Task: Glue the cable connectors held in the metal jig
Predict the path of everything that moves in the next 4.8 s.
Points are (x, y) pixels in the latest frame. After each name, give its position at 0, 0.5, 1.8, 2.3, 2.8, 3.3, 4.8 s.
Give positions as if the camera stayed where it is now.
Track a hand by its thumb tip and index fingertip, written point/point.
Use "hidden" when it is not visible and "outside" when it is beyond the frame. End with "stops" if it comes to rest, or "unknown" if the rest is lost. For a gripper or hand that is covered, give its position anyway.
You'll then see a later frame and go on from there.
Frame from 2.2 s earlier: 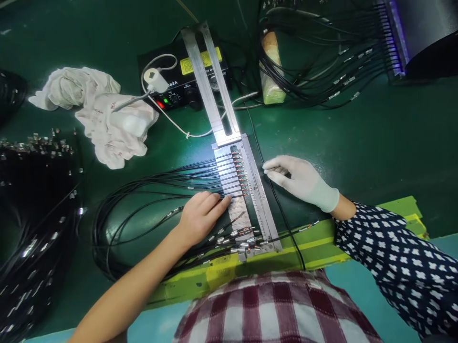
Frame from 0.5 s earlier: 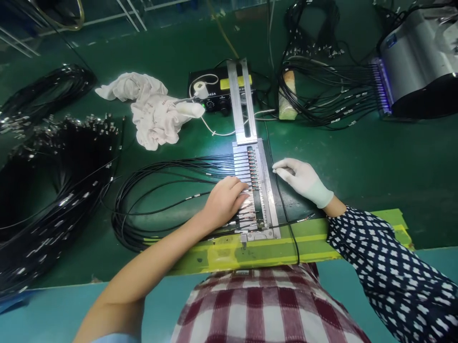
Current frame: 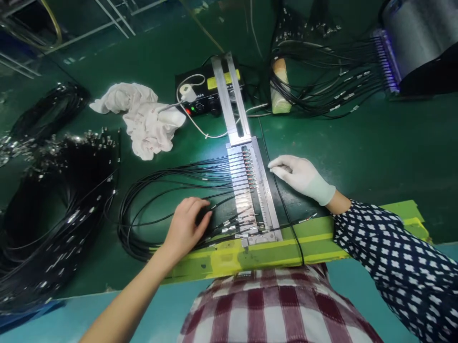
left hand: (210, 212)/(211, 206) (226, 202)/(239, 193) (222, 227)/(225, 220) (239, 221)/(241, 219) (222, 218)/(223, 218) (228, 211)/(230, 207) (227, 207)/(243, 198)

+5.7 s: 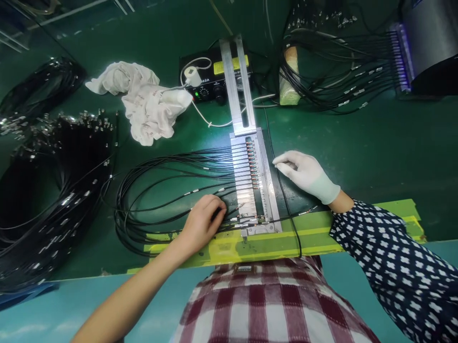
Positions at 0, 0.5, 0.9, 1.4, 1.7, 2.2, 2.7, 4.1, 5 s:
looped black cables with connectors: (172, 198) (176, 191) (180, 187) (182, 186) (181, 187) (174, 197) (172, 197) (178, 188) (173, 198)
left hand: (224, 209)/(225, 211) (235, 199)/(239, 197) (245, 197)/(253, 191) (246, 198)/(255, 193) (238, 204)/(253, 191) (229, 220)/(230, 222) (211, 220)/(211, 219) (234, 203)/(247, 197) (230, 224)/(232, 220)
right hand: (279, 164)/(274, 163) (279, 162)/(273, 163) (279, 162)/(273, 163) (279, 162)/(272, 163) (278, 162)/(273, 163) (280, 166)/(274, 166) (278, 164)/(274, 164) (280, 163)/(272, 164) (282, 173)/(276, 172)

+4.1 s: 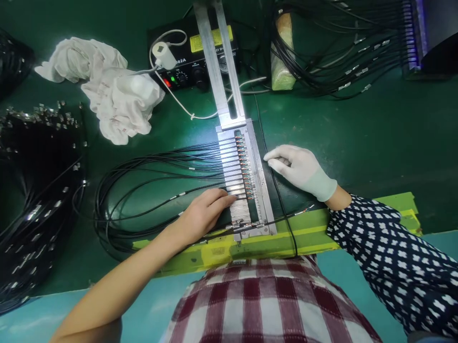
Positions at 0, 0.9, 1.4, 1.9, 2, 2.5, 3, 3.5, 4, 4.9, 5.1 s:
looped black cables with connectors: (156, 197) (154, 207) (154, 207) (155, 203) (155, 203) (153, 205) (157, 202) (157, 200) (158, 204) (160, 202) (161, 200)
left hand: (223, 207)/(238, 199) (221, 229)/(223, 224) (226, 221)/(228, 212) (197, 231)/(199, 228) (203, 230)/(205, 222) (219, 217)/(238, 207) (223, 221)/(241, 207) (217, 216)/(234, 205) (215, 228)/(217, 229) (222, 218)/(240, 210) (221, 218)/(239, 210)
right hand: (273, 160)/(265, 161) (275, 172)/(269, 170) (275, 175)/(270, 174) stops

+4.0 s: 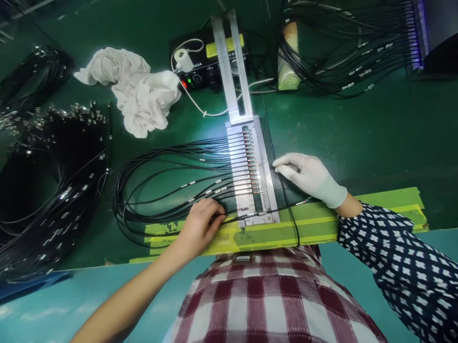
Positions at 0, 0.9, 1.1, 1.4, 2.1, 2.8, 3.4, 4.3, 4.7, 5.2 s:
looped black cables with connectors: (171, 189) (173, 185) (175, 184) (177, 181) (172, 184) (167, 189) (156, 199) (158, 195) (162, 193) (166, 191)
left hand: (221, 215)/(223, 216) (228, 205)/(245, 199) (227, 205)/(244, 198) (227, 206)/(243, 198) (229, 212)/(243, 200) (147, 229)/(147, 224) (228, 207)/(231, 205) (229, 214)/(234, 207) (233, 209)/(247, 205) (237, 211)/(246, 206)
right hand: (279, 166)/(273, 166) (279, 166)/(271, 166) (279, 166)/(271, 166) (279, 165)/(271, 166) (280, 166)/(272, 166) (242, 213)/(234, 213) (261, 185)/(251, 182) (256, 196)/(260, 206) (273, 174)/(268, 179) (271, 173)/(267, 179)

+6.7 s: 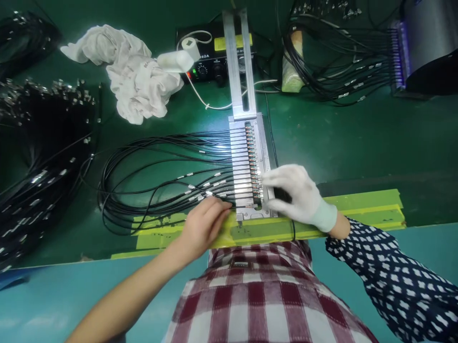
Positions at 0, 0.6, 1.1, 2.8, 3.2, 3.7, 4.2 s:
looped black cables with connectors: (163, 181) (166, 177) (169, 175) (160, 167) stops
tape-wrapped syringe holder: (292, 62) (292, 62) (292, 62) (292, 62) (301, 55) (322, 87) (383, 182)
bundle of black cables with white labels: (336, 60) (336, 60) (336, 60) (352, 61) (347, 91) (345, 85) (330, 71)
left hand: (229, 212)/(235, 208) (236, 207)/(242, 204) (234, 211)/(248, 203) (263, 166)/(278, 151) (323, 65)/(312, 46) unknown
right hand: (263, 200)/(261, 189) (274, 178)/(269, 175) (274, 178)/(270, 176) (379, 12)/(381, 14) (396, 71)/(389, 74) (420, 36)/(417, 32) unknown

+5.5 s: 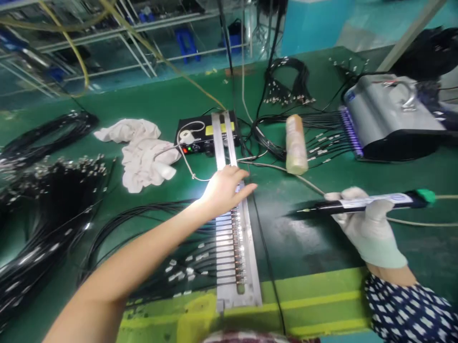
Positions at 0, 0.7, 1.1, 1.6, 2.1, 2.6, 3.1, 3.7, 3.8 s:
glue syringe with green cap and hose: (369, 203) (270, 206) (266, 206) (267, 205) (267, 203) (265, 201) (267, 204) stops
white gooseneck lamp: (208, 187) (152, 182) stops
left hand: (254, 186)/(249, 176) (218, 190)/(216, 191) stops
right hand: (379, 198)/(344, 196) (242, 202)/(237, 193) (242, 203)/(236, 194) (242, 203)/(236, 194) (241, 203)/(235, 193) (242, 200)/(234, 190) (243, 205)/(237, 192) stops

